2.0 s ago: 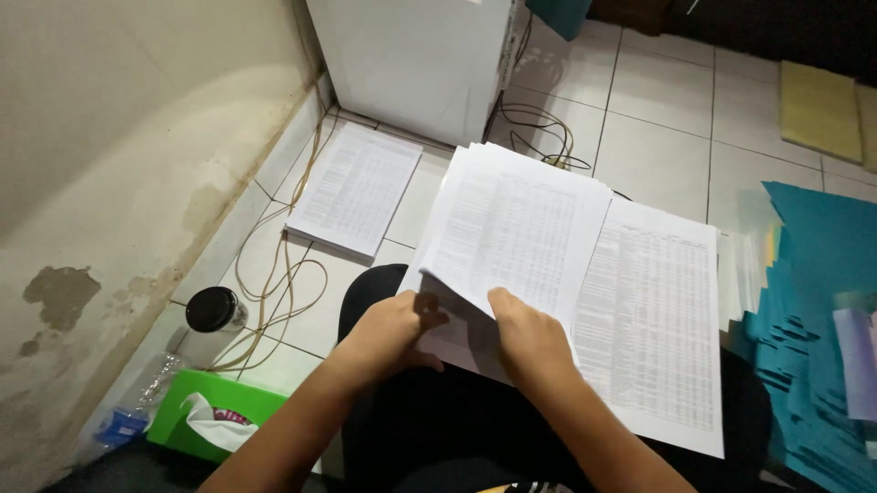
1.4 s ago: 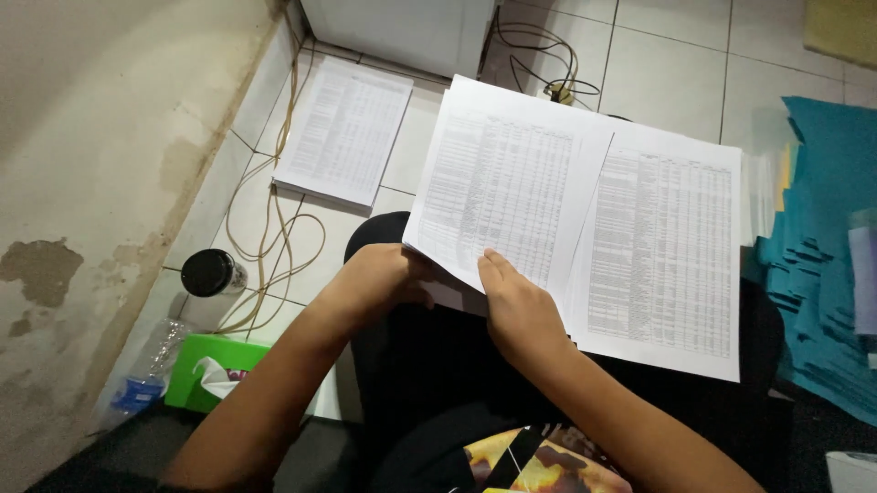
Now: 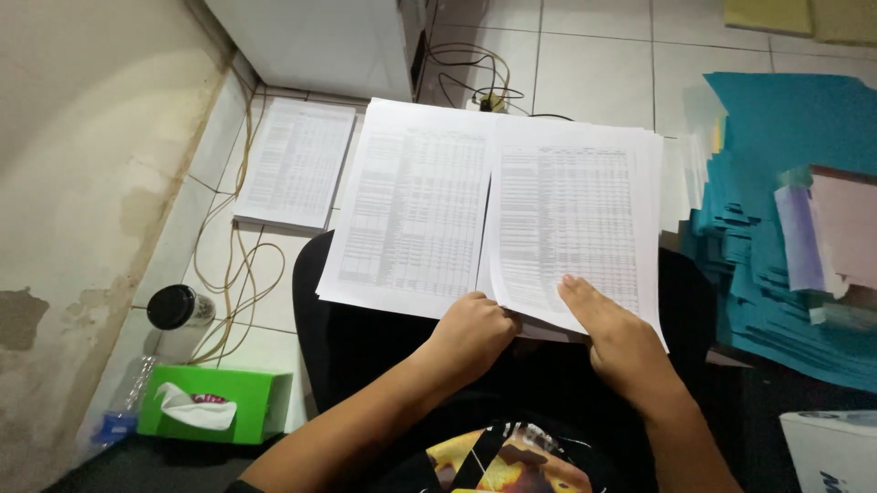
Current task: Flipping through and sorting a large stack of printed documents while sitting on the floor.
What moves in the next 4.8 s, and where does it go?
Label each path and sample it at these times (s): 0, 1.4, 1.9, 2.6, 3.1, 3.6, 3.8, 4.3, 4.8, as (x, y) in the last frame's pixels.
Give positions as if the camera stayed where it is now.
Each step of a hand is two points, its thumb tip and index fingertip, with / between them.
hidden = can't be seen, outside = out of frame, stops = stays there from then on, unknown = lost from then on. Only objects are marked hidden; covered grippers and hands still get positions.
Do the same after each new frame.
bundle of printed white sheets: (573, 226) (412, 211) (655, 141) (566, 230) (432, 167) (404, 190) (498, 161) (568, 224) (575, 230)
left hand: (508, 329)/(502, 339) (348, 272)/(345, 276) (536, 336)/(521, 314) (519, 320)/(523, 319) (366, 307)/(360, 284) (354, 252)/(356, 252) (471, 276)/(475, 264) (535, 342)/(525, 326) (517, 341)/(512, 342)
right hand: (596, 332)/(562, 285) (388, 298)/(397, 265) (701, 252)/(734, 238) (587, 336)/(561, 294) (437, 256)/(421, 237) (405, 266)/(408, 266) (533, 191)/(554, 224) (586, 315)/(563, 288) (578, 332)/(561, 300)

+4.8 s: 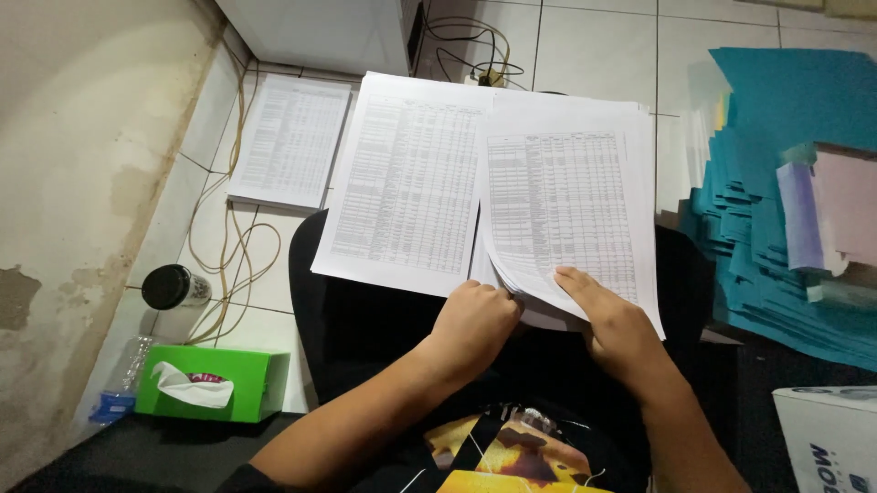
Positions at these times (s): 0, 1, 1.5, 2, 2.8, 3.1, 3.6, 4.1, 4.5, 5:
bundle of printed white sheets: (569, 205) (564, 208) (557, 205) (423, 87) (400, 177) (406, 179) (405, 173) (404, 180) (408, 178) (412, 178)
left hand: (509, 317)/(504, 319) (505, 307)/(506, 313) (428, 281)/(427, 283) (351, 283)/(341, 268) (344, 281)/(327, 272) (336, 272)/(323, 274) (316, 273)/(316, 282) (335, 259)/(323, 267) (322, 254)/(337, 258) (321, 242)/(326, 243)
right hand: (571, 307)/(554, 276) (571, 317)/(552, 273) (574, 323)/(549, 271) (459, 191)/(455, 172) (392, 258)/(385, 241) (393, 259)/(386, 241) (401, 261)/(397, 255) (413, 267)/(397, 259) (413, 266)/(400, 260) (382, 277)/(395, 249)

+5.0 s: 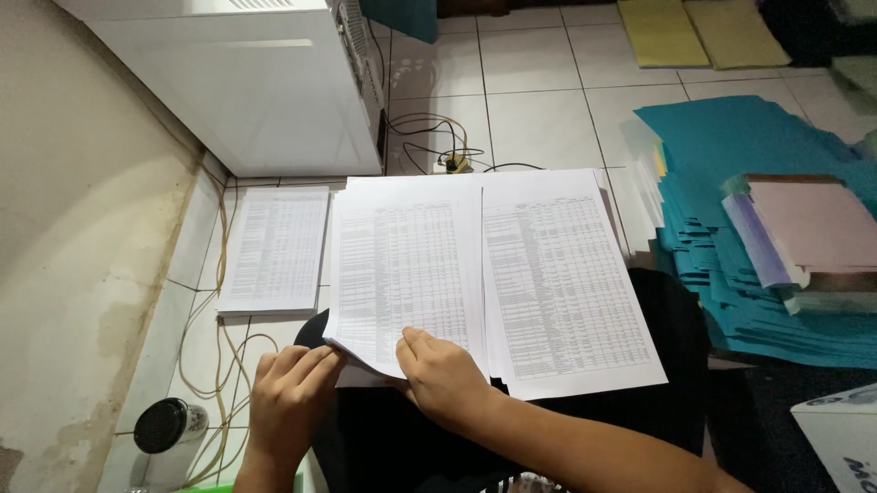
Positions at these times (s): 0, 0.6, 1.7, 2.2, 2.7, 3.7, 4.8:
bundle of printed white sheets: (408, 278) (551, 195) (439, 252) (404, 281) (594, 223) (550, 263) (538, 277)
left hand: (332, 360)/(338, 359) (548, 406)/(530, 382) (371, 392)/(364, 371) (356, 354)/(351, 363) (540, 383)/(527, 355) (537, 388)/(531, 352) (513, 379)/(520, 377)
right hand: (394, 379)/(403, 347) (624, 290)/(652, 270) (462, 307)/(448, 286) (401, 368)/(397, 333) (659, 301)/(670, 272) (596, 343)/(558, 323) (590, 378)/(538, 340)

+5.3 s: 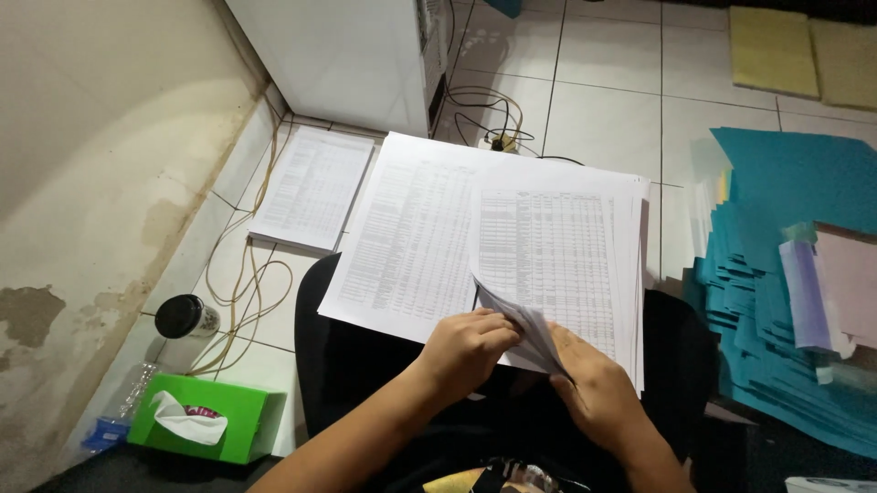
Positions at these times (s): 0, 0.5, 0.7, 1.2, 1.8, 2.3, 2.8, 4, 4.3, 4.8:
bundle of printed white sheets: (559, 274) (523, 200) (420, 186) (406, 230) (651, 188) (566, 265) (556, 243) (657, 192) (578, 259) (562, 244)
left hand: (515, 336)/(519, 341) (370, 300)/(362, 293) (366, 325)/(361, 294) (351, 315)/(347, 314) (530, 367)/(513, 343) (514, 359)/(503, 362) (413, 314)/(413, 292) (529, 364)/(513, 352) (515, 351)/(510, 351) (471, 321)/(474, 306)
right hand: (546, 373)/(544, 328) (554, 281)/(557, 255) (426, 268)/(420, 257) (388, 320)/(395, 291) (662, 264)/(679, 248) (564, 358)/(556, 331) (583, 325)/(567, 298) (668, 254)/(692, 241) (575, 334)/(560, 311) (583, 333)/(568, 311)

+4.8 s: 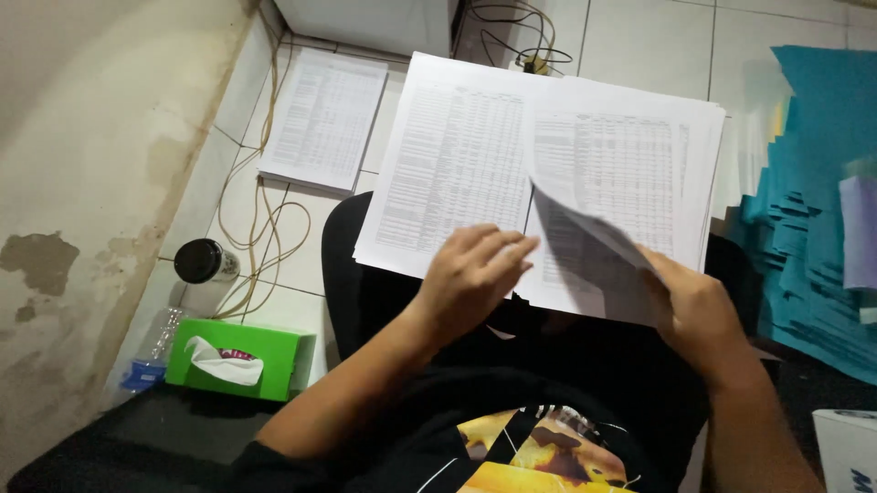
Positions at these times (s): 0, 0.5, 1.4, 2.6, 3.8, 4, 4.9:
bundle of printed white sheets: (623, 178) (464, 168) (732, 99) (488, 136) (593, 189) (657, 131) (620, 216)
left hand: (522, 262)/(528, 247) (411, 279)/(408, 252) (569, 296)/(554, 276) (417, 275)/(414, 246) (469, 191)/(476, 167) (464, 191)/(437, 140) (448, 217)/(420, 180)
right hand: (642, 274)/(624, 251) (455, 252)/(446, 241) (736, 169)/(765, 204) (487, 213)/(472, 197) (690, 221)/(699, 195) (757, 233)/(785, 195) (745, 270)/(834, 212)

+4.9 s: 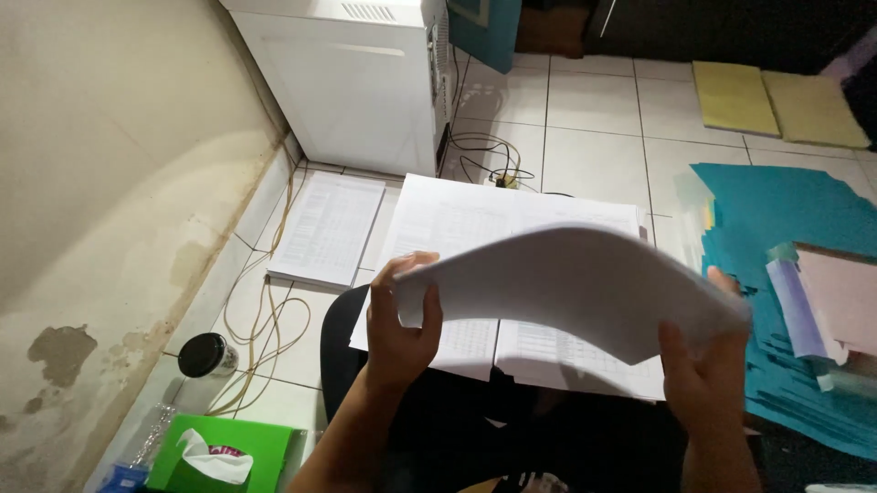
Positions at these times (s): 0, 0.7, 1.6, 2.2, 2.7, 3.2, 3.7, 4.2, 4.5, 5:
bundle of printed white sheets: (562, 281) (556, 283) (537, 296) (558, 241) (533, 287) (535, 279) (514, 297) (538, 258) (635, 230) (615, 271)
left hand: (432, 287)/(409, 259) (453, 287)/(445, 263) (417, 279)/(427, 260) (439, 286)/(425, 254) (429, 284)/(429, 260) (423, 266)/(409, 245) (459, 305)/(454, 255) (485, 327)/(486, 295) (516, 276)/(510, 239) (535, 258)/(527, 218)
right hand: (666, 321)/(714, 272) (620, 316)/(645, 299) (647, 309)/(695, 272) (644, 308)/(654, 279) (656, 309)/(688, 274) (646, 300)/(654, 264) (593, 358)/(578, 345) (610, 354)/(644, 286) (680, 286)/(691, 253) (671, 300)/(693, 267)

